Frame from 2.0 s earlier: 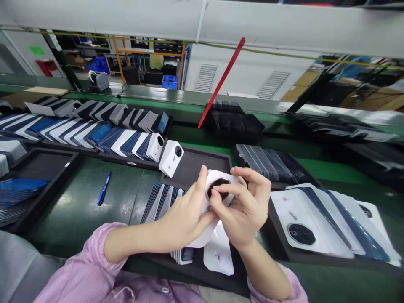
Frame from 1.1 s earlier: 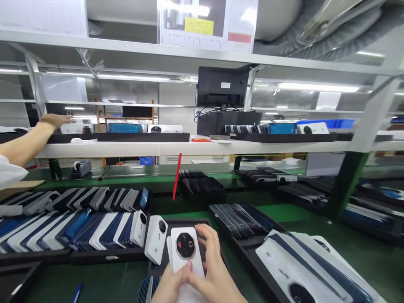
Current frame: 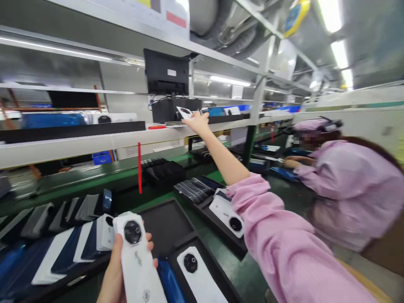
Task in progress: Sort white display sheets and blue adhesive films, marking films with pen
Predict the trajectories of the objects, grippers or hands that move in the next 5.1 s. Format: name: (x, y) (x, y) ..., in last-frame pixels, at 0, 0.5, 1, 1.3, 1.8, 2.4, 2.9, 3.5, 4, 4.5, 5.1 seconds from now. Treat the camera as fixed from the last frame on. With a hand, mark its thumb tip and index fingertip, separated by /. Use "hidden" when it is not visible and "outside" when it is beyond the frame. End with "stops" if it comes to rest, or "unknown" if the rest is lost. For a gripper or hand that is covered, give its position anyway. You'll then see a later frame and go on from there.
stack of white phone back covers with blue-film backs: (139, 265) (148, 265) (152, 275) (159, 275) (151, 271) (148, 269) (149, 269) (161, 279) (167, 282) (167, 272) (134, 248)
white phone back cover: hidden hidden hidden hidden hidden hidden hidden hidden hidden (166, 265) (187, 245)
clear round lens film: hidden hidden hidden hidden hidden (178, 201) (179, 206) (178, 223) (169, 239) (167, 238) hidden
left hand: (127, 231)/(140, 227) (128, 227)/(154, 224) (154, 233)/(169, 239) (166, 240)/(176, 243) (124, 233)/(171, 242) (119, 248)/(167, 242) (120, 247)/(168, 243) (143, 239)/(172, 238) (154, 236)/(179, 241) (168, 243)/(177, 239) (135, 226)/(138, 218)
right hand: (182, 123)/(190, 117) (166, 124)/(175, 123) (158, 241)/(155, 238) (164, 249)/(165, 243) (192, 199)/(197, 203) (179, 208)/(187, 203) (179, 212)/(186, 205) (177, 215)/(182, 205) (171, 231)/(170, 213) (168, 234)/(169, 206) (183, 228)/(181, 217)

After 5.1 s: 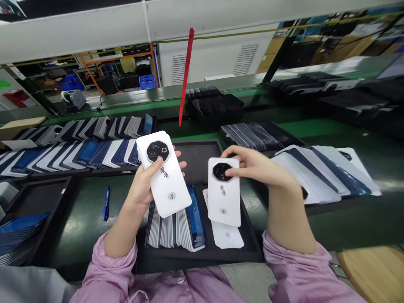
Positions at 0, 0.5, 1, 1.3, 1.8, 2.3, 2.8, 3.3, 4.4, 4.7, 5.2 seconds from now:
stack of white phone back covers with blue-film backs: (164, 173) (173, 185) (189, 205) (188, 207) (190, 207) (179, 212) (178, 207) (180, 213) (197, 207) (185, 181) (181, 185)
white phone back cover: (224, 192) (234, 221) stops
white phone back cover: hidden hidden hidden hidden hidden hidden hidden hidden (200, 207) (224, 174) (221, 217)
clear round lens film: hidden hidden hidden hidden hidden (245, 147) (233, 154) (231, 158) (208, 183) hidden hidden
left hand: (167, 155)/(172, 148) (169, 163)/(188, 160) (191, 178)/(206, 202) (193, 181)/(209, 201) (191, 178)/(211, 199) (150, 177)/(209, 195) (153, 181)/(210, 195) (155, 172)/(210, 196) (209, 189)/(215, 186) (190, 169)/(193, 169) (176, 159)/(197, 167)
right hand: (224, 173)/(224, 161) (216, 181)/(215, 178) (204, 177)/(203, 177) (203, 178)/(204, 180) (210, 178)/(206, 187) (246, 153)/(261, 148) (237, 154)/(255, 148) (239, 155)/(254, 145) (202, 181)/(202, 162) (234, 159)/(238, 152) (214, 182)/(212, 179)

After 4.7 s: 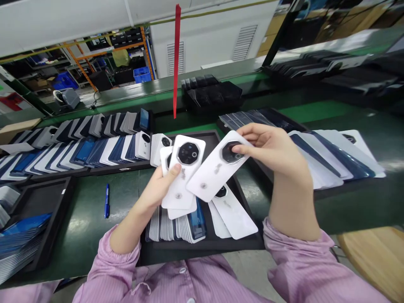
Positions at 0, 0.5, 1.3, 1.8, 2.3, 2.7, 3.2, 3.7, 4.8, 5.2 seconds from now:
stack of white phone back covers with blue-film backs: (181, 175) (177, 180) (188, 202) (178, 202) (179, 200) (184, 201) (186, 205) (167, 171) (185, 207) (176, 204)
white phone back cover: (219, 166) (216, 210) (216, 210) (216, 210) (216, 210) (216, 210) (216, 210) (216, 210) hidden hidden
white phone back cover: hidden hidden hidden hidden hidden hidden (190, 200) (221, 161) (217, 213) (217, 213)
clear round lens film: hidden hidden hidden (255, 128) (240, 133) (218, 165) (204, 175) hidden hidden hidden
left hand: (184, 163)/(189, 162) (169, 153)/(192, 161) (193, 180)/(210, 182) (155, 183)/(208, 187) (156, 184)/(208, 188) (179, 170)/(210, 186) (191, 173)/(213, 187) (167, 152)/(174, 147) (190, 175)/(208, 188) (157, 163)/(190, 150)
right hand: (230, 150)/(234, 142) (212, 174)/(210, 171) (209, 162)/(209, 170) (249, 135)/(260, 139) (239, 139)/(253, 139) (224, 157)/(243, 144) (210, 170)/(218, 157) (228, 147)/(233, 141) (201, 171)/(202, 176) (239, 158)/(243, 162)

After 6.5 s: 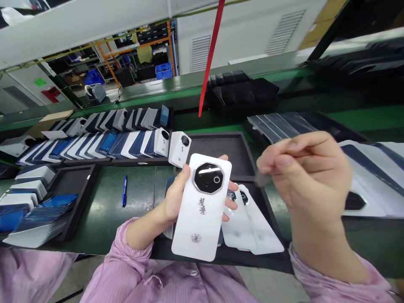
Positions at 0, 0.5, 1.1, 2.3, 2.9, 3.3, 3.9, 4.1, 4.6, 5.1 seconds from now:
stack of white phone back covers with blue-film backs: (201, 207) (208, 211) (204, 204) (234, 185) (235, 208) (234, 210) (242, 204) (232, 223) (244, 236) (241, 212)
clear round lens film: (260, 178) (227, 181) (306, 149) hidden hidden hidden hidden hidden hidden hidden
left hand: (190, 161)/(224, 159) (203, 164)/(239, 178) (184, 160)/(218, 151) (231, 192)/(224, 152) (199, 176)/(205, 152) (209, 188)/(216, 164) (234, 206)/(220, 161) (232, 250)/(255, 190) (239, 265)/(285, 270) (222, 231)/(225, 162)
right hand: (270, 158)/(289, 154) (242, 175)/(252, 170) (339, 132)/(381, 125) (224, 201)/(240, 162) (222, 207)/(247, 189) (220, 210)/(245, 187) (222, 201)/(242, 179) (219, 242)/(220, 188) (211, 231)/(226, 198) (233, 221)/(207, 209)

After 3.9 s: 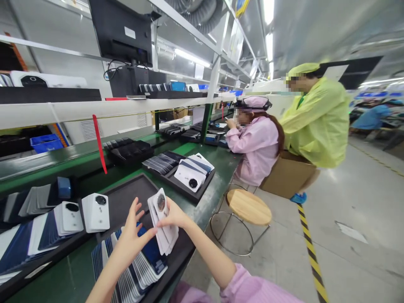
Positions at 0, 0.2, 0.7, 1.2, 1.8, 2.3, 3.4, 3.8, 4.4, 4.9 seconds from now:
stack of white phone back covers with blue-film backs: (163, 221) (160, 236) (170, 238) (155, 217) (135, 219) (138, 217) (127, 214) (122, 210) (118, 213) (122, 216)
fanned bunch of blue-film phone covers: hidden hidden hidden hidden hidden hidden (149, 186) (146, 194) (149, 184) (150, 189)
left hand: (154, 220)/(136, 198) (166, 254)/(158, 201) (174, 260)/(185, 232) (144, 229)/(136, 194) (136, 208)/(144, 206) (129, 207)/(141, 206) (115, 206)/(124, 204) (119, 204)/(121, 202) (116, 204)/(128, 201) (108, 207)/(133, 202)
right hand: (151, 229)/(156, 204) (160, 262)/(145, 220) (154, 264)/(153, 225) (155, 228)/(141, 242) (138, 207)/(141, 183) (136, 209)/(134, 188) (143, 185)/(146, 179) (139, 201)/(142, 191) (145, 183)/(146, 184) (145, 187)/(140, 184)

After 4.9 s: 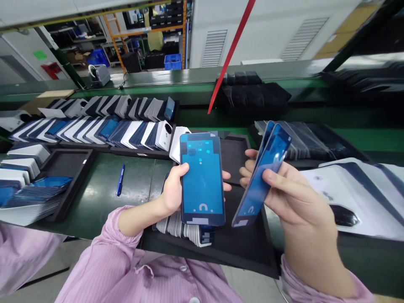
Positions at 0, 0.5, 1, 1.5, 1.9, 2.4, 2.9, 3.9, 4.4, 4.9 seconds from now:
stack of white phone back covers with blue-film backs: (202, 178) (197, 172) (199, 176) (194, 165) (197, 168) (197, 172) (196, 173) (193, 166) (208, 179) (260, 206)
fanned bunch of blue-film phone covers: (263, 174) (251, 172) (264, 171) (236, 177) (255, 164) (259, 166) (260, 170) (261, 167) (236, 179) hidden
left hand: (193, 159)/(224, 172) (206, 169)/(209, 161) (183, 153)/(221, 169) (208, 165)/(208, 158) (206, 164)/(215, 160) (184, 154)/(217, 163) (181, 153)/(219, 166) (186, 154)/(208, 156) (190, 158)/(206, 163) (261, 237)/(249, 173)
right hand: (259, 169)/(247, 154) (246, 168)/(241, 159) (261, 166)/(256, 159) (236, 173)/(229, 160) (254, 155)/(248, 148) (260, 158)/(254, 148) (260, 162)/(251, 154) (261, 160)/(259, 149) (237, 175)/(232, 165) (259, 209)/(262, 197)

